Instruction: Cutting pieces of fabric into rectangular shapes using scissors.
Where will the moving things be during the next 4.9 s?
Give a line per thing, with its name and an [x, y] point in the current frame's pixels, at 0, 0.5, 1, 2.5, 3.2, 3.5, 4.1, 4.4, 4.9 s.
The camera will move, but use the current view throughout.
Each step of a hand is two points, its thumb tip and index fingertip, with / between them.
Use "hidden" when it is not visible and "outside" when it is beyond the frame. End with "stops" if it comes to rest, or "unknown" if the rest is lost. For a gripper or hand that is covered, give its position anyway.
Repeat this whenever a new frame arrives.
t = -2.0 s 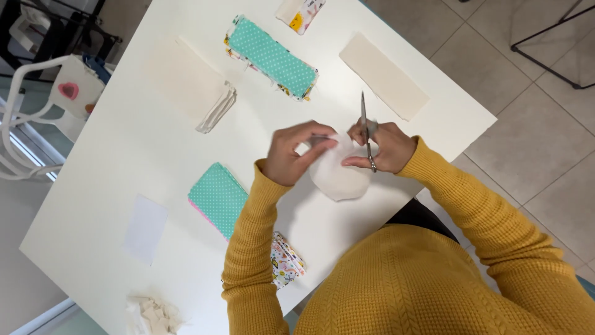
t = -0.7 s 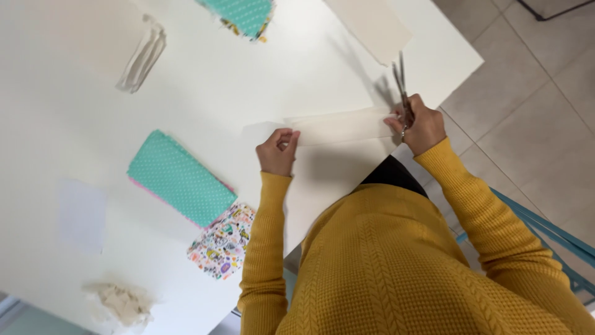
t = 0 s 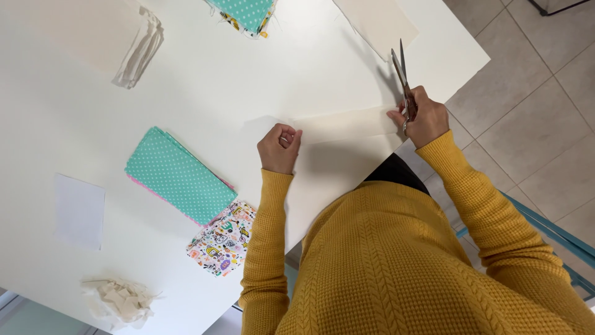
metal scissors: [405, 86] [397, 86] [432, 109] [384, 174] [370, 162] [366, 163] [368, 159] [368, 159] [365, 152]
cream fabric piece: [344, 126] [341, 126] [319, 107] [314, 117] [314, 118] [314, 117] [323, 128] [324, 129] [329, 133]
left hand: [300, 130]/[294, 136] [300, 129]/[289, 132] [321, 127]/[328, 113] [355, 142]/[318, 95] [356, 145]/[319, 96] [357, 145]/[320, 96] [363, 158]/[327, 109] [364, 161]/[326, 110] [363, 171]/[332, 117]
right hand: [389, 113]/[408, 100] [385, 114]/[406, 101] [412, 131]/[425, 122] [401, 196]/[386, 199] [383, 181]/[371, 187] [380, 183]/[372, 189] [383, 178]/[371, 187] [381, 181]/[374, 187] [379, 172]/[369, 181]

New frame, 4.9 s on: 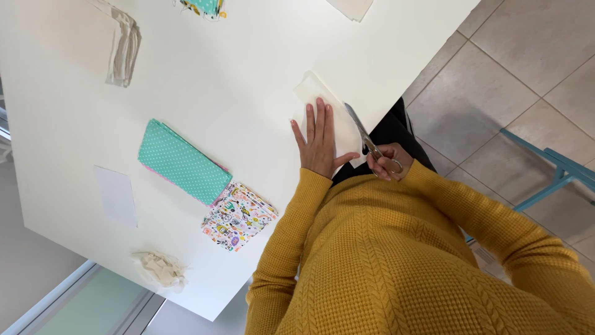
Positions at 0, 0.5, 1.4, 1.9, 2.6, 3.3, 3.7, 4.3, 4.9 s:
metal scissors: [366, 139] [361, 133] [352, 120] [346, 105] [354, 87] outside outside [478, 6] [303, 66]
cream fabric piece: [335, 119] [328, 122] [308, 130] [306, 133] [295, 152] outside outside stops
cream fabric piece: [77, 35] [77, 35] [77, 35] [77, 35] [77, 35] [77, 35] [77, 35] [61, 32] [208, 15]
left hand: [361, 159]/[324, 107] [360, 157]/[323, 107] [361, 158]/[323, 109] [365, 159]/[326, 109] [307, 90]/[298, 83] outside [160, 22]/[153, 16] [127, 51]/[117, 46] [236, 64]/[232, 52]
right hand: [379, 160]/[373, 168] [373, 146]/[364, 161] [354, 137]/[360, 148] [349, 124]/[353, 134] [339, 112]/[341, 85] [358, 4]/outside outside [445, 17]/[465, 19] [292, 94]/[282, 36]

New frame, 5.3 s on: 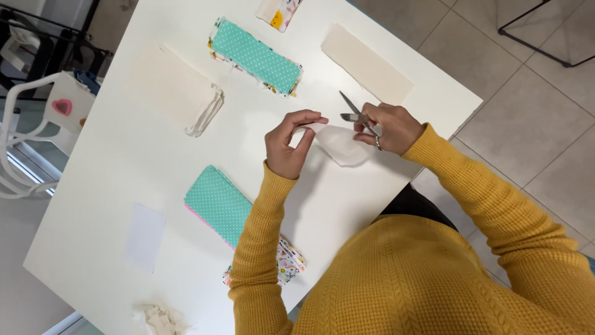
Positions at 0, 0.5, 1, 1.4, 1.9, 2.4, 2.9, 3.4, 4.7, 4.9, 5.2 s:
metal scissors: [362, 119] [410, 162] [428, 135] [413, 126] [411, 125] [413, 125] [432, 117] [428, 162] [400, 192] stops
cream fabric piece: [340, 144] [360, 152] [372, 157] [368, 156] [368, 156] [368, 157] [377, 154] [355, 138] [371, 142] stops
left hand: [313, 129]/[315, 115] [324, 179]/[329, 170] [335, 163]/[329, 157] [329, 160]/[324, 155] [330, 160]/[322, 152] [329, 161]/[320, 151] [346, 156]/[349, 149] [363, 169]/[359, 149] [382, 176]/[358, 131] stops
right hand: [357, 141]/[368, 126] [408, 170]/[408, 159] [412, 153]/[425, 148] [404, 146]/[418, 139] [404, 148]/[420, 138] [404, 150]/[420, 137] [416, 140]/[434, 130] [414, 189]/[418, 176] [416, 209]/[398, 219] [414, 212]/[400, 221] [409, 216]/[402, 224]

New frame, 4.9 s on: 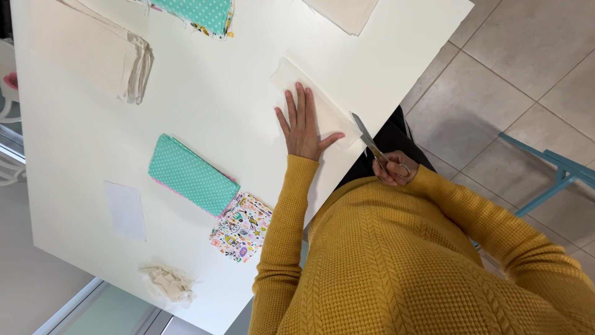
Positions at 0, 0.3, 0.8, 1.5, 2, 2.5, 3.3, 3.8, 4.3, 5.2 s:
metal scissors: [371, 145] [373, 146] [365, 138] [358, 132] [349, 123] [343, 116] [326, 97] [347, 68] [341, 47] [467, 32]
cream fabric piece: [319, 104] [320, 105] [321, 107] [325, 108] [328, 108] [329, 106] [331, 106] [329, 111] [305, 51] outside
left hand: [348, 134]/[305, 90] [349, 135]/[305, 90] [350, 138]/[305, 94] [351, 141]/[304, 96] [348, 144]/[306, 98] [348, 144]/[305, 99] [351, 147]/[307, 100] [294, 88]/[276, 71] [262, 18]/[252, 15] [119, 70]/[110, 66]
right hand: [389, 164]/[378, 174] [386, 169]/[382, 175] [378, 155]/[372, 167] [366, 146]/[364, 159] [360, 132]/[357, 150] [349, 124]/[348, 142] [331, 111]/[335, 125] [332, 100]/[339, 87] [322, 84]/[337, 67] [444, 24]/[454, 26]

